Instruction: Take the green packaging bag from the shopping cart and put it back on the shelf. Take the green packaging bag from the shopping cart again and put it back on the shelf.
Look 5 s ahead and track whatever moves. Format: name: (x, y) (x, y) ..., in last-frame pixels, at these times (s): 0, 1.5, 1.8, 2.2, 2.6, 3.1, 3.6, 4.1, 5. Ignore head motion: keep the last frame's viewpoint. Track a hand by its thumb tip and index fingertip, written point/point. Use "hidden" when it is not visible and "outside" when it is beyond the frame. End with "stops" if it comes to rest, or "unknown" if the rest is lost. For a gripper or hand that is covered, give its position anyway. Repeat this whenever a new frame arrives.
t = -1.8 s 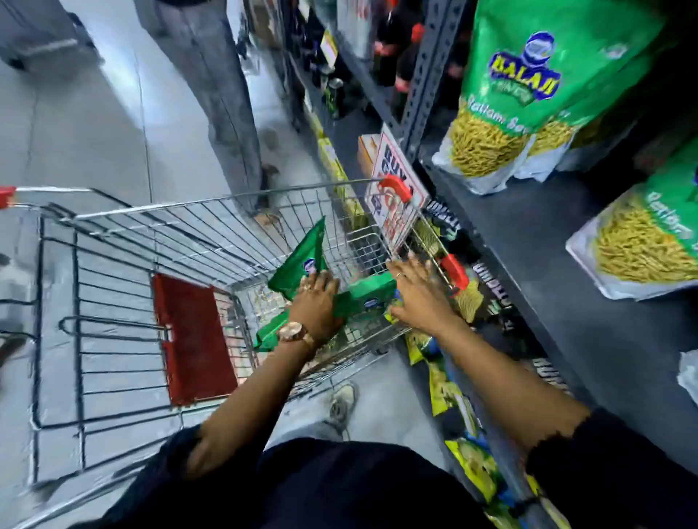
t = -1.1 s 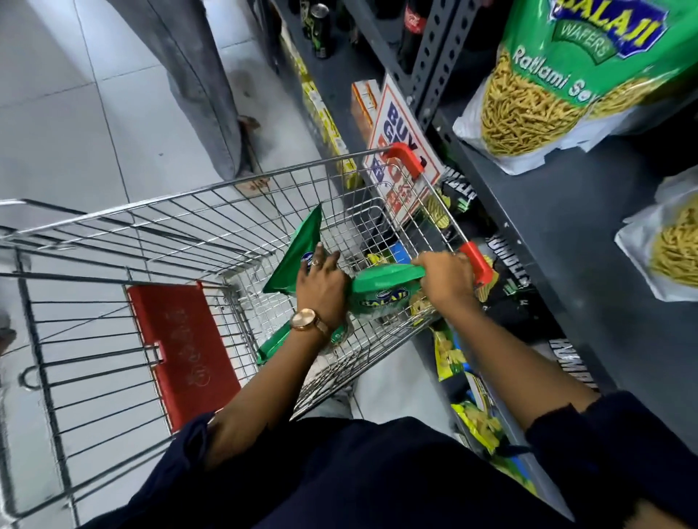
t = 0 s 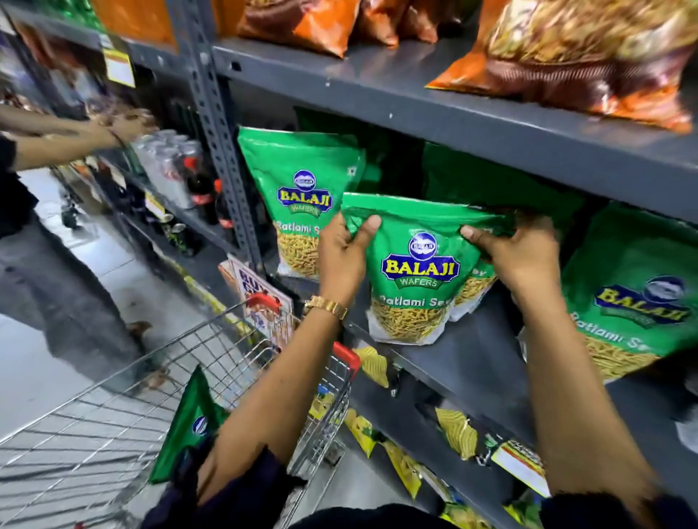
green Balaji Ratlami Sev bag: hidden (217, 504) (232, 498) (240, 451) (307, 380) (536, 371) (633, 364) (615, 354) (595, 342)
left hand: (376, 217)/(363, 234) outside outside (203, 464)/(184, 458) (273, 376)/(264, 362) (491, 314)/(493, 284) (602, 296)/(608, 273) (581, 307)/(583, 305) (293, 399)/(292, 391)
right hand: (456, 224)/(484, 211) (237, 470)/(222, 453) (251, 455)/(242, 449) (269, 417)/(262, 407) (350, 361)/(354, 354) (616, 334)/(638, 334) outside outside (303, 386)/(301, 370)

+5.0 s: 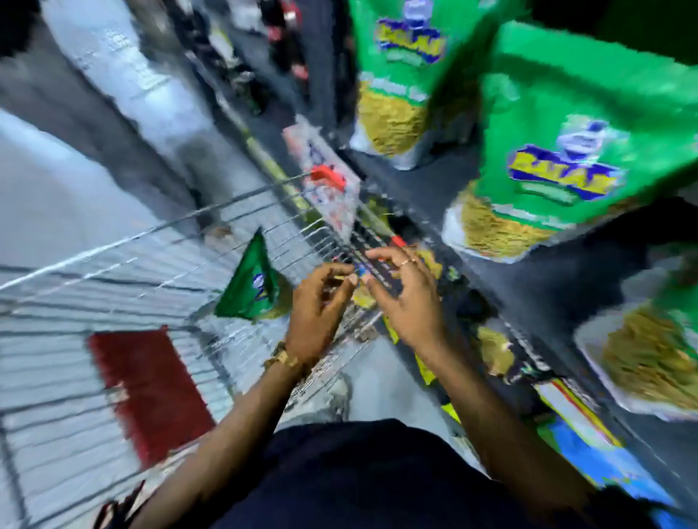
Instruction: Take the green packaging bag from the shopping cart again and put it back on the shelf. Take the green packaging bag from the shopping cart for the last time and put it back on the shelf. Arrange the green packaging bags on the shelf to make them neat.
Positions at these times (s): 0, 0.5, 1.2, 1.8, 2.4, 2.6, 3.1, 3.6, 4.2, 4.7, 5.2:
green Balaji Ratlami Sev bag: (254, 286) (254, 286) (250, 283) (386, 279) outside outside outside outside stops
left hand: (353, 281)/(354, 273) (266, 318)/(230, 324) (233, 286)/(232, 297) (357, 241)/(318, 271) outside outside outside outside outside outside outside
right hand: (367, 272)/(369, 256) (282, 278)/(286, 254) (269, 283)/(275, 266) (420, 282)/(440, 274) outside outside outside outside outside outside outside

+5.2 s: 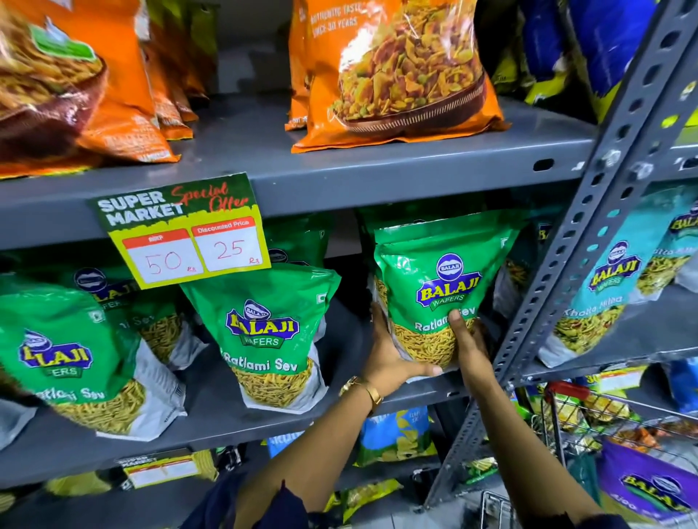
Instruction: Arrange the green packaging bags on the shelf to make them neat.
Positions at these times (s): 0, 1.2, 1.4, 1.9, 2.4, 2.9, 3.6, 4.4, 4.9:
green Balaji Ratlami Sev bag: (65, 360) (65, 360) (65, 360) (65, 360) (65, 360) (82, 351) (99, 347) (60, 353) (60, 353)
green Balaji Ratlami Sev bag: (264, 333) (289, 320) (289, 322) (295, 319) (144, 399) stops
left hand: (444, 374)/(391, 300) (222, 342)/(248, 322) (227, 338)/(266, 326) (216, 344)/(236, 324) (26, 407)/outside (2, 359)/(72, 333) (42, 355)/(96, 340) outside outside
right hand: (438, 313)/(444, 303) (310, 328)/(309, 317) (302, 331)/(294, 324) (316, 334)/(326, 311) (107, 433)/(169, 351) (86, 361)/(168, 328) (101, 352)/(146, 345) outside/(25, 355) outside

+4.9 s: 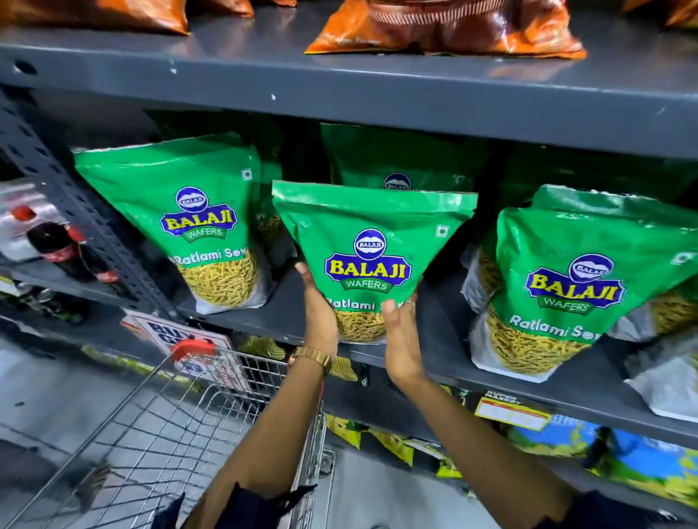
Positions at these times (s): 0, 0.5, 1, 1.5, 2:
left hand: (304, 260)/(346, 248) (323, 254)/(355, 256) (328, 256)/(355, 258) (181, 304)/(186, 292) (154, 240)/(205, 234)
right hand: (382, 296)/(386, 272) (370, 304)/(393, 267) (372, 302)/(378, 271) (243, 384)/(276, 308) (209, 277)/(278, 232)

